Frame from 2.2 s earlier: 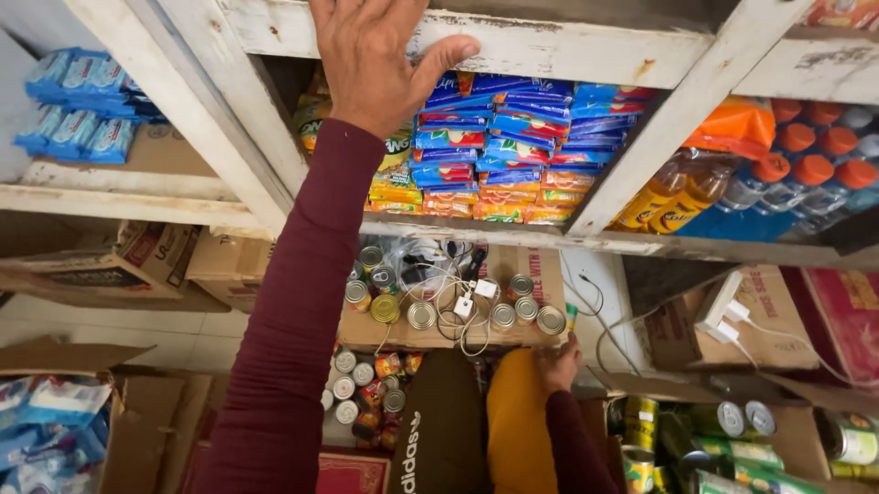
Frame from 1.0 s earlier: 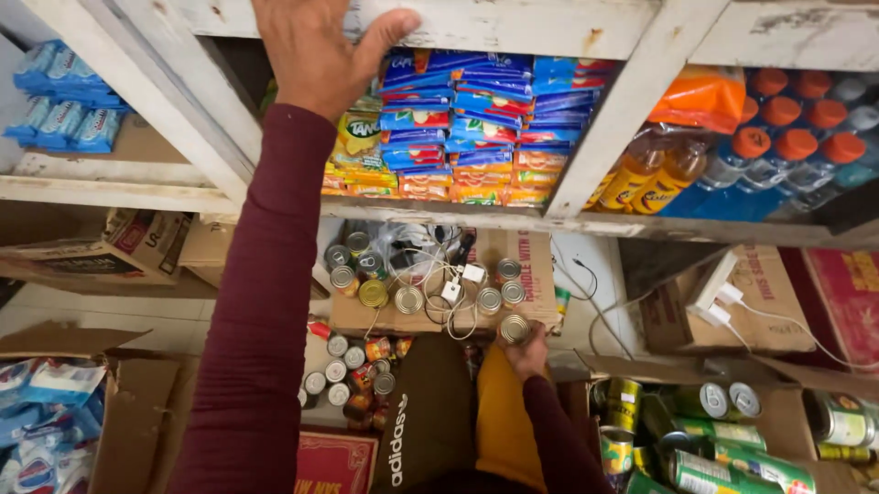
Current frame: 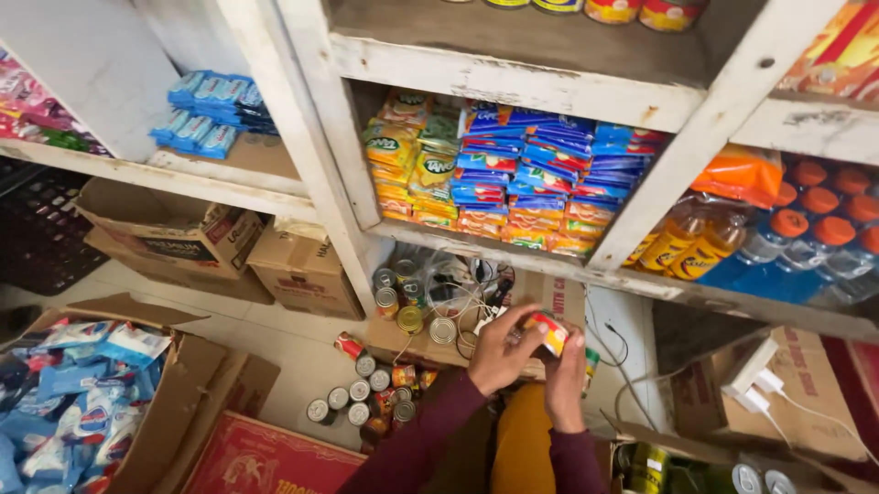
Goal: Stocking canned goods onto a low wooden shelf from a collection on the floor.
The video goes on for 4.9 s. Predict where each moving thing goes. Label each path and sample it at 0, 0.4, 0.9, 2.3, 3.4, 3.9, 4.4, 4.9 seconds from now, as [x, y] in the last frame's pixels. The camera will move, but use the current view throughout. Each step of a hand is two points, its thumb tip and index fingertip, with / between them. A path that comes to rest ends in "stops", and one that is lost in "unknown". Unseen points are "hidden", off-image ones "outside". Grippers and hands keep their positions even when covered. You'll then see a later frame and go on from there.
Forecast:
small red and yellow can: [547, 333] [511, 358] [518, 366] [525, 343] [520, 194] [456, 8] outside outside
left hand: [541, 331]/[538, 313] [523, 353]/[513, 344] [509, 369]/[506, 352] [520, 354]/[518, 322] [508, 240]/[504, 184] [436, 6]/outside outside outside
right hand: [579, 335]/[551, 319] [554, 348]/[529, 343] [566, 348]/[534, 342] [562, 328]/[550, 311] [551, 220]/[559, 198] [486, 8]/outside outside outside

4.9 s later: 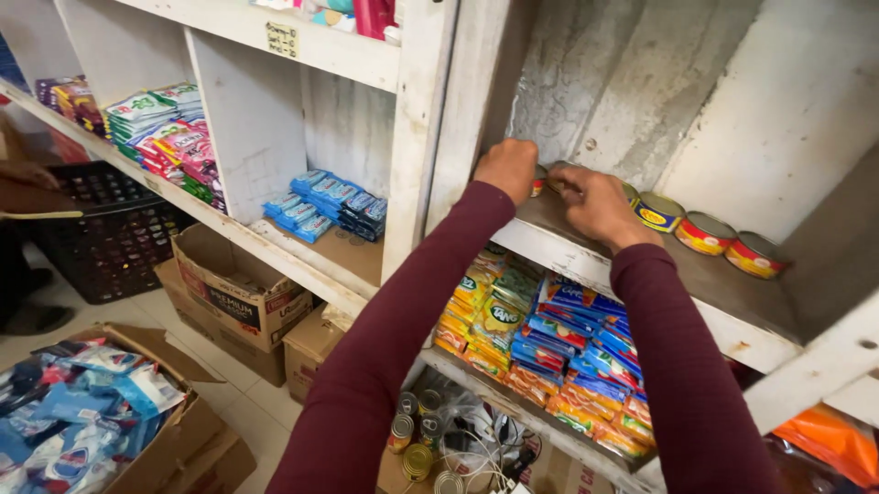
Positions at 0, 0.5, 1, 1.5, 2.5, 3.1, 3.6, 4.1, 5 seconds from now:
small red and yellow can: [448, 484] [448, 484] [448, 484] [448, 484] [448, 484] [448, 484] [448, 484] [448, 484] [459, 455]
left hand: [523, 165]/[523, 165] [524, 156]/[525, 152] [525, 151]/[530, 150] [526, 162]/[530, 155] [530, 163]/[528, 154] [539, 172]/[542, 156] unknown
right hand: [566, 198]/[550, 174] [564, 180]/[543, 158] [566, 186]/[549, 167] [564, 185]/[549, 165] [556, 194]/[540, 162] [568, 214]/[552, 184] [606, 379]/[612, 343] outside outside

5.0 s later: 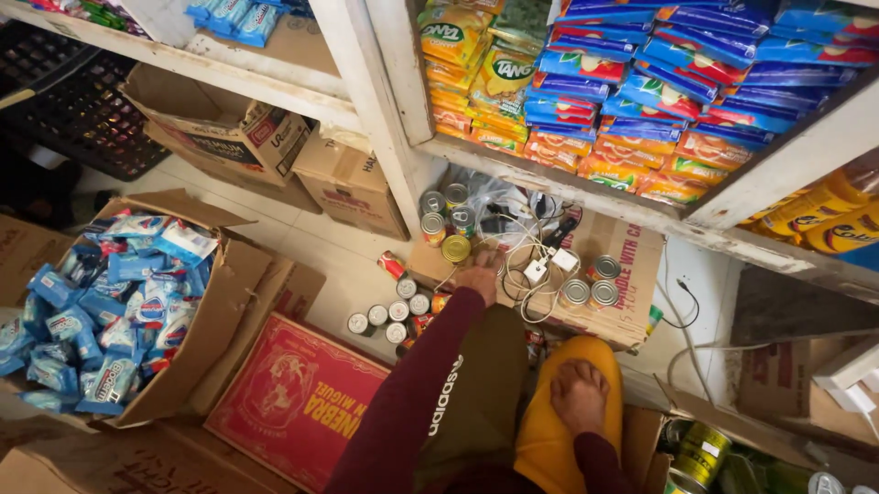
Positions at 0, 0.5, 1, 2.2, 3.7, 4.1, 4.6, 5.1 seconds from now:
small red and yellow can: [486, 255] [508, 310] [527, 380] [558, 362] [560, 351] [574, 347] [574, 339] [567, 342]
left hand: [488, 284]/[501, 250] [521, 320]/[510, 299] [527, 366]/[527, 360] [561, 363]/[561, 337] [532, 310]/[554, 343] [566, 338]/[560, 324] [550, 332]/[566, 336] [544, 310]/[564, 319]
right hand: [554, 379]/[560, 366] [552, 364]/[558, 354] [532, 370]/[522, 363] [582, 354]/[565, 341] [590, 344]/[566, 325] [610, 331]/[577, 339] [574, 347]/[594, 310] [563, 362]/[582, 325]

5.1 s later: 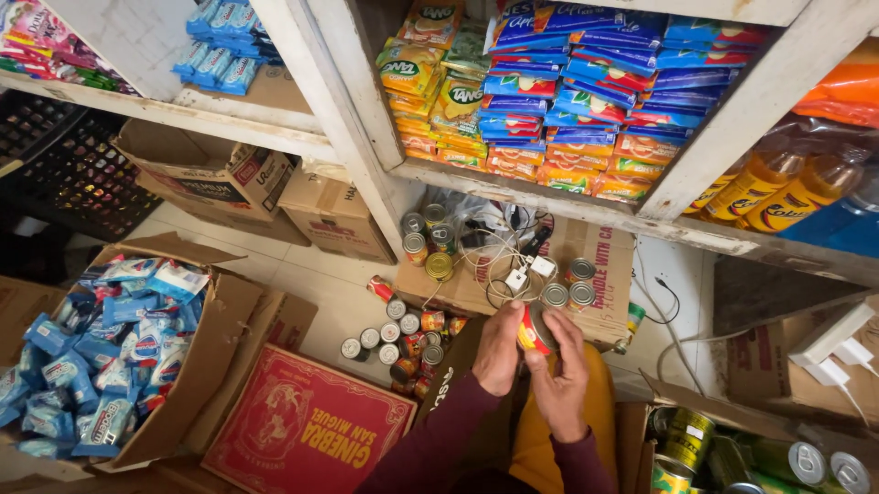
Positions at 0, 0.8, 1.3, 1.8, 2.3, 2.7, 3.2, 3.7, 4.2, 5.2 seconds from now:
small red and yellow can: [533, 331] [553, 299] [527, 188] outside outside outside outside outside outside outside
left hand: [512, 306]/[532, 313] [540, 306]/[532, 289] [494, 220]/[485, 206] outside outside outside outside outside outside outside
right hand: [530, 349]/[545, 315] [585, 286]/[574, 277] [542, 227]/[562, 202] [499, 8]/outside outside outside outside outside outside outside

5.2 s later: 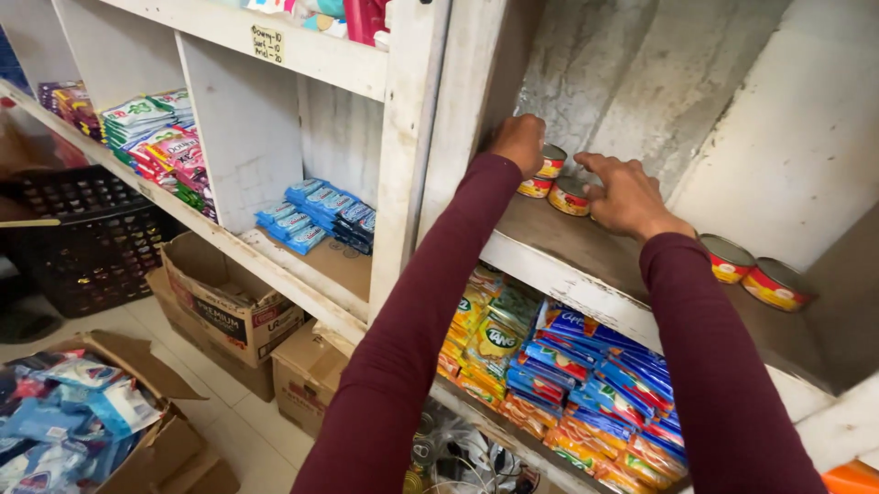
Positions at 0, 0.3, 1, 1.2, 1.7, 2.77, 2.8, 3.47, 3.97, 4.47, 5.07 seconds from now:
left hand: [532, 149]/[537, 145] [542, 159]/[536, 144] [557, 171]/[545, 144] [559, 169]/[544, 145] [555, 173]/[538, 148] [544, 186]/[542, 147] [543, 186]/[542, 147] [543, 177]/[543, 146] [546, 187]/[551, 132] [518, 293]/[524, 281] outside
right hand: [588, 192]/[577, 157] [574, 184]/[562, 152] [569, 186]/[563, 153] [570, 188]/[563, 155] [571, 191]/[562, 158] [579, 197]/[582, 192] [580, 197]/[581, 191] [579, 193]/[579, 188] [581, 200]/[582, 183] [637, 482]/[642, 474] outside

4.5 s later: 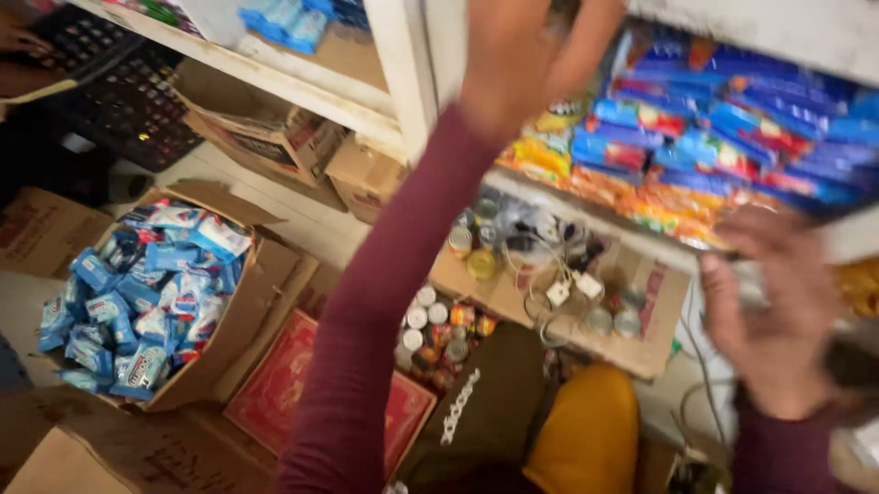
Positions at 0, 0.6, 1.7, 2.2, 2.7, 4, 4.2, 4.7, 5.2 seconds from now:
blue and yellow can with gold lid: [481, 263] [481, 263] [472, 295] [558, 397] [610, 392] [678, 374] [677, 373] [714, 322] outside
left hand: [556, 22]/outside [546, 330]/[553, 320] [485, 294]/[475, 281] [557, 386]/[547, 377] [596, 416]/[599, 405] [723, 413]/[708, 344] [695, 377]/[700, 331] [696, 367]/[686, 312] [823, 24]/outside
right hand: [713, 250]/[723, 240] [577, 414]/[585, 408] [579, 428]/[587, 421] unknown

